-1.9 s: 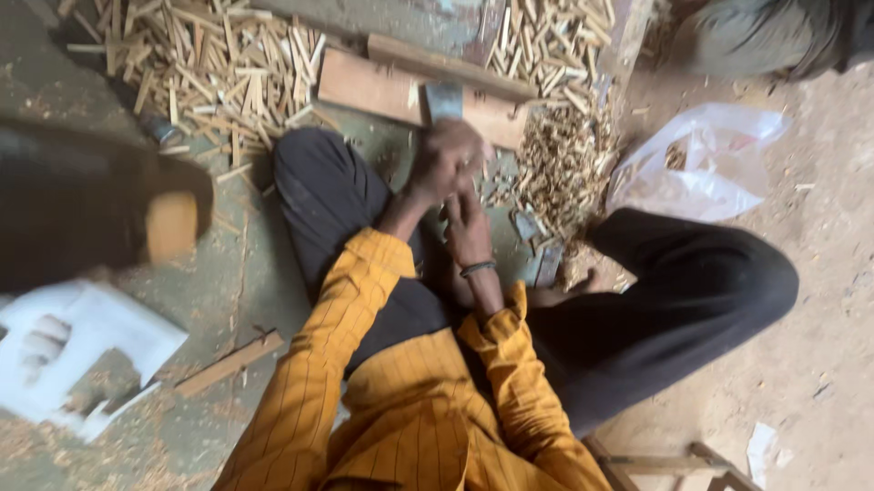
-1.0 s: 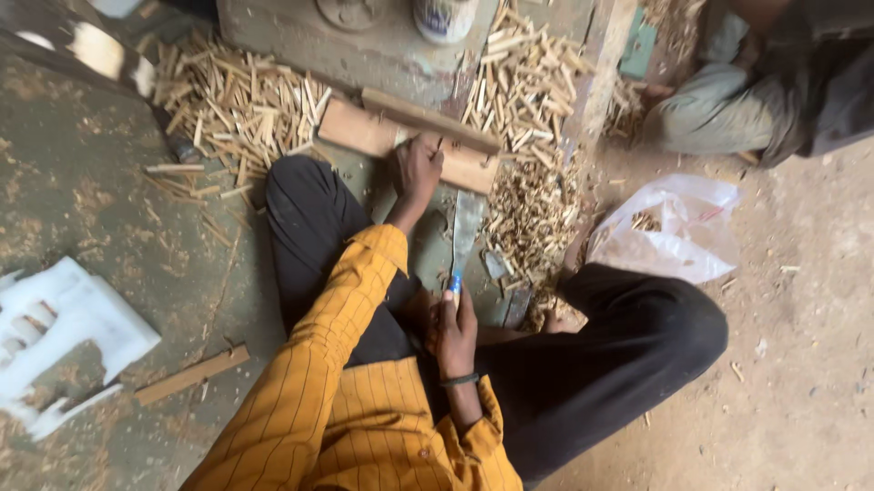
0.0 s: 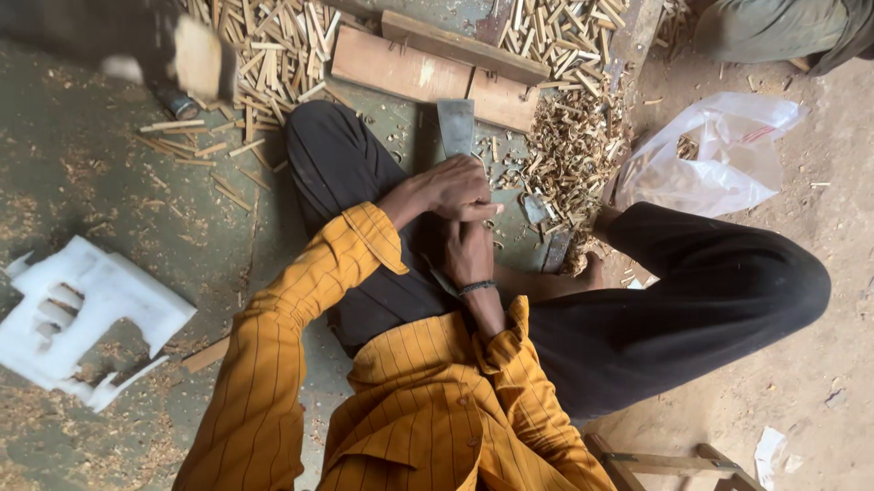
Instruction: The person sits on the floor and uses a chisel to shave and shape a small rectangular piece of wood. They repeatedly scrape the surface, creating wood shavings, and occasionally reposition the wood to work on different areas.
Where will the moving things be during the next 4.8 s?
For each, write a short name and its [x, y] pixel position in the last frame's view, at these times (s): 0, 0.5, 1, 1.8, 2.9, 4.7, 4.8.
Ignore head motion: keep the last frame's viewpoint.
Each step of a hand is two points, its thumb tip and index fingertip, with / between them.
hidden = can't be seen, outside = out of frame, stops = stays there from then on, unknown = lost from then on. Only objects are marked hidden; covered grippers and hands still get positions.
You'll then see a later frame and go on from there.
wide-blade chisel with blue-collared wooden handle: [457, 140] [464, 108] [519, 178] [469, 118] [486, 157] [754, 250] [757, 244]
left hand: [494, 210]/[458, 204] [499, 181]/[475, 175] [465, 100]/[466, 87] [503, 161]/[493, 160] [469, 95]/[469, 89] unknown
right hand: [453, 216]/[458, 220] [455, 183]/[456, 192] [506, 220]/[495, 221] [465, 204]/[472, 185] [479, 194]/[466, 181] [744, 343]/[707, 273] [740, 333]/[708, 264]

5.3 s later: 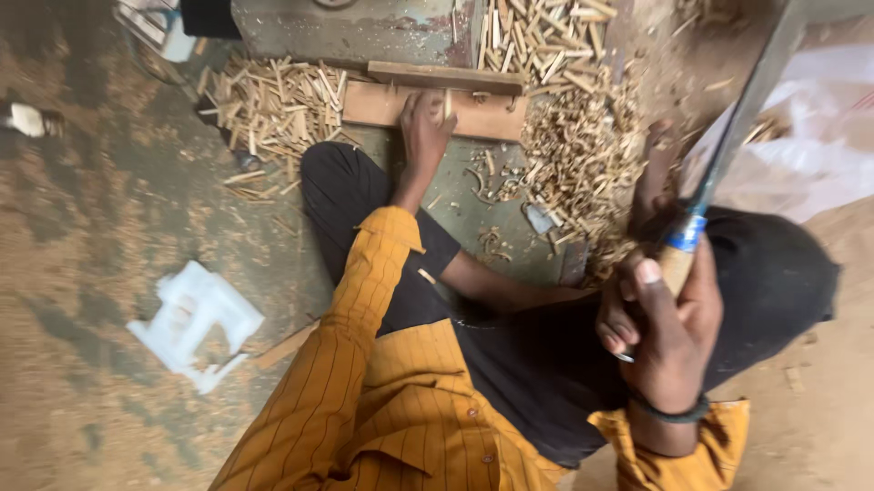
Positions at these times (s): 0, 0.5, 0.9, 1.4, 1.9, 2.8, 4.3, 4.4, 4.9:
wide-blade chisel with blue-collared wooden handle: [718, 166] [701, 144] [707, 137] [696, 137] [455, 166] [444, 172] [452, 144] [451, 142] [495, 234]
small thin wooden stick: [447, 104] [527, 125] [473, 105] [468, 96] [465, 113] stops
left hand: [453, 111]/[442, 94] [512, 126]/[510, 114] [478, 122]/[475, 116] [472, 112]/[468, 106] [495, 218]/[481, 215] [470, 239]/[447, 230] [480, 209]/[456, 203] [485, 205]/[461, 201] [451, 122]/[443, 111]
right hand: [646, 264]/[661, 207] [636, 243]/[657, 183] [643, 240]/[662, 182] [636, 236]/[666, 179] [460, 253]/[474, 240] [440, 249]/[447, 252] [454, 220]/[458, 228] [455, 216]/[462, 223] [487, 278]/[498, 255]

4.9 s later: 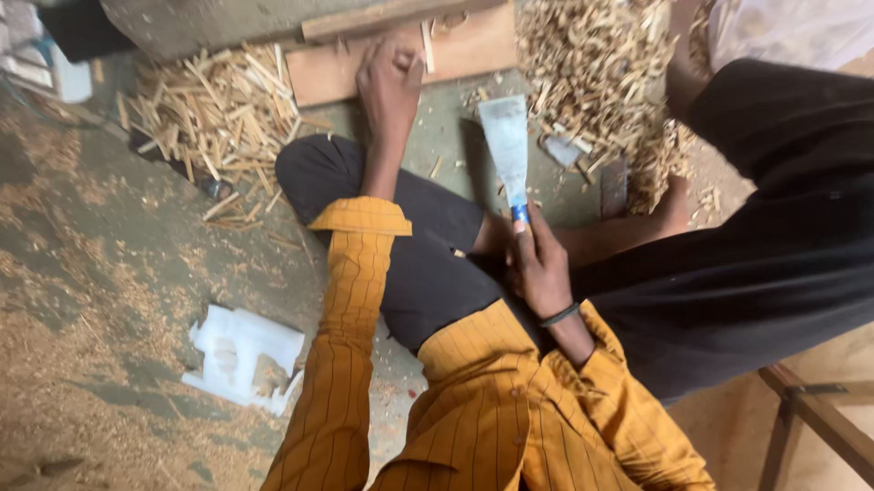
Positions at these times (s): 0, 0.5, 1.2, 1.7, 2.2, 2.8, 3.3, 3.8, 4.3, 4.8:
wide-blade chisel with blue-collared wooden handle: [512, 175] [502, 164] [487, 162] [431, 122] [439, 127] [470, 80] [549, 155] [529, 157] [515, 154] [530, 148]
left hand: [418, 56]/[404, 45] [423, 54]/[411, 52] [456, 90]/[455, 92] [496, 181]/[453, 191] [504, 187]/[459, 193] [519, 140]/[494, 144] [386, 67]/[376, 51] outside outside outside
right hand: [519, 227]/[522, 196] [510, 224]/[516, 188] [493, 216]/[509, 172] [463, 213]/[465, 215] [467, 215]/[473, 219] [483, 181]/[473, 185] [545, 219]/[546, 184] [520, 224]/[523, 190] [509, 218]/[504, 185] [516, 210]/[517, 177]

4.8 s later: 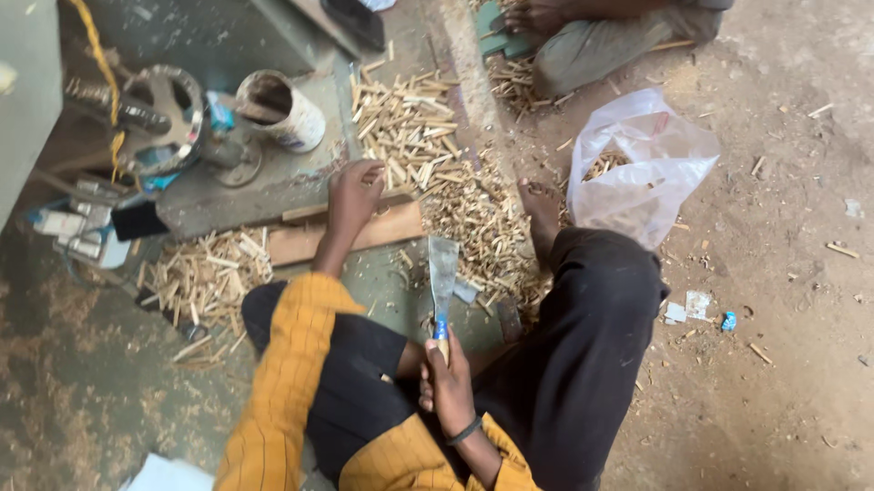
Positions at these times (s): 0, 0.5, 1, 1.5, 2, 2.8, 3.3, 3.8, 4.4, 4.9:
wide-blade chisel with blue-collared wooden handle: [441, 297] [427, 298] [423, 298] [423, 300] [434, 294] [433, 299] [438, 304] [436, 305] [423, 308] [399, 269]
small thin wooden stick: hidden [348, 224] [384, 215] [377, 220] [370, 226] [380, 212] [381, 218] stops
left hand: [382, 177]/[379, 164] [358, 220]/[352, 215] [391, 217]/[378, 205] [406, 216]/[401, 214] [374, 230]/[370, 223] [385, 215]/[380, 211] [389, 233]/[380, 219] [390, 251]/[383, 242] [355, 248]/[361, 246] [460, 305]/[433, 314]
right hand: [431, 344]/[437, 321] [420, 349]/[430, 321] [411, 354]/[426, 320] [408, 353]/[426, 320] [419, 351]/[432, 317] [420, 351]/[429, 328] [425, 354]/[441, 322] [421, 353]/[435, 331] [421, 358]/[429, 351] [418, 337]/[426, 327]

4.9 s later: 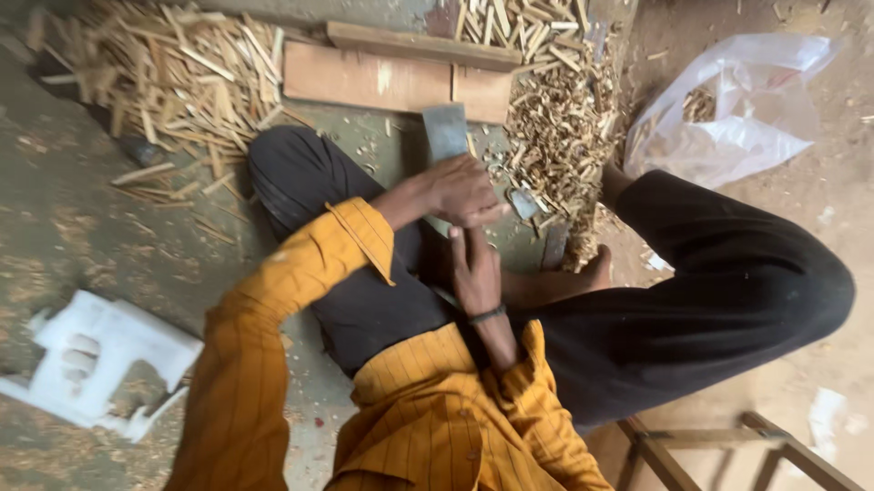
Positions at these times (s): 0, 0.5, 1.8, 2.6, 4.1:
wide-blade chisel with blue-collared wooden handle: [447, 145] [446, 143] [579, 206] [532, 203] [512, 195]
left hand: [504, 208]/[467, 207] [495, 211]/[460, 207] [401, 103]/[405, 79] [445, 80]/[437, 71] [416, 71]/[416, 56]
right hand: [455, 232]/[459, 220] [453, 222]/[454, 220] [564, 258]/[560, 239] [523, 254]/[517, 232] [500, 257]/[500, 222]

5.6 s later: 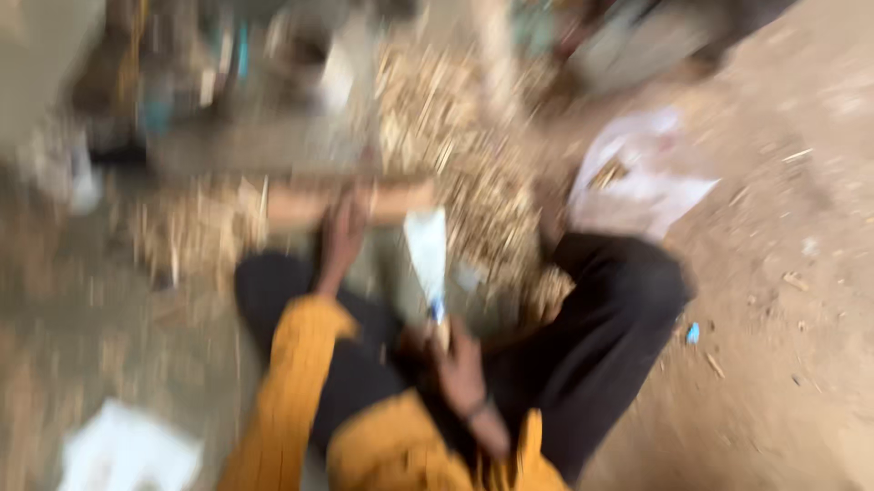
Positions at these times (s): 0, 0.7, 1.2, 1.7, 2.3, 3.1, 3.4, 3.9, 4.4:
wide-blade chisel with blue-collared wooden handle: [433, 284] [380, 243] [382, 243] [408, 297] [493, 296] [471, 287] [452, 281] [440, 282] [427, 277]
small thin wooden stick: hidden [312, 182] [312, 182] [312, 182] [318, 189] [325, 197] [311, 196] [300, 189] [299, 185]
left hand: [368, 211]/[360, 187] [435, 296]/[399, 292] [435, 306]/[397, 296] [411, 239]/[412, 234] [397, 233]/[401, 228] [392, 205]/[382, 202] [397, 201]/[385, 191] [394, 204]/[384, 203] [406, 207]/[388, 205]
right hand: [431, 329]/[438, 323] [399, 307]/[403, 301] [402, 309]/[406, 307] [415, 331]/[423, 319] [492, 353]/[494, 323] [475, 331]/[470, 321] [456, 315]/[451, 316] [443, 322]/[442, 307] [431, 315]/[432, 304]

